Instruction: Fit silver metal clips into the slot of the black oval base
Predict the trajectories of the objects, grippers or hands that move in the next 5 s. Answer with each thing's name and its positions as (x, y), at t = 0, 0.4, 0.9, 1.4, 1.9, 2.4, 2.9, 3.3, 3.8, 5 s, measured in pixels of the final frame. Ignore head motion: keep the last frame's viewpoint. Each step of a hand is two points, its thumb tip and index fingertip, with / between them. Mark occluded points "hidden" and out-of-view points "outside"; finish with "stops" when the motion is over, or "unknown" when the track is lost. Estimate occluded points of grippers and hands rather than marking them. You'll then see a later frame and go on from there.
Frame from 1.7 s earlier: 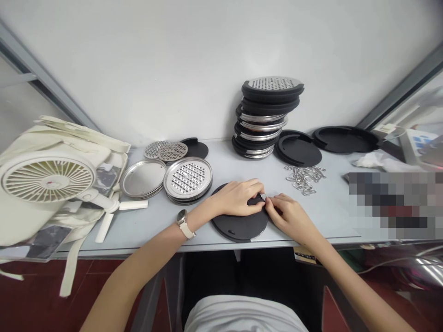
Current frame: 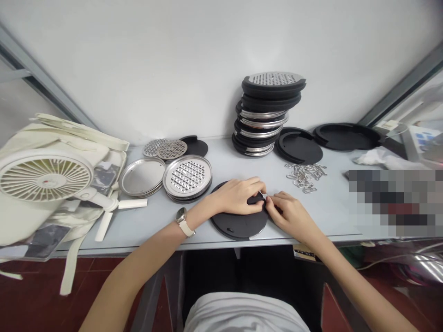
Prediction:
right hand: (265, 200)/(272, 215) (265, 197)/(269, 213) (265, 198)/(270, 215) (264, 199)/(270, 215) (266, 199)/(274, 212) (266, 198)/(274, 212) (269, 197)/(280, 211) (266, 198)/(269, 210) (267, 200)/(271, 213) (267, 200)/(273, 213)

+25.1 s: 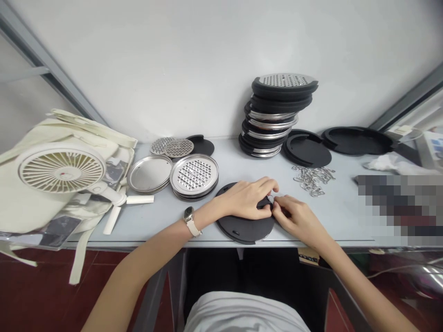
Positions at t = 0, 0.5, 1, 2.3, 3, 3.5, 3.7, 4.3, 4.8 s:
left hand: (270, 206)/(278, 193) (269, 207)/(280, 196) (269, 205)/(277, 195) (270, 207)/(269, 198) (269, 208)/(267, 201) (269, 208)/(268, 201) (269, 209)/(268, 201) (267, 205)/(267, 201) (266, 202)/(274, 189)
right hand: (273, 206)/(279, 217) (272, 206)/(280, 219) (272, 202)/(275, 213) (272, 206)/(278, 218) (273, 206)/(280, 219) (273, 206)/(282, 219) (273, 206)/(284, 220) (275, 205)/(289, 219) (276, 198)/(285, 213)

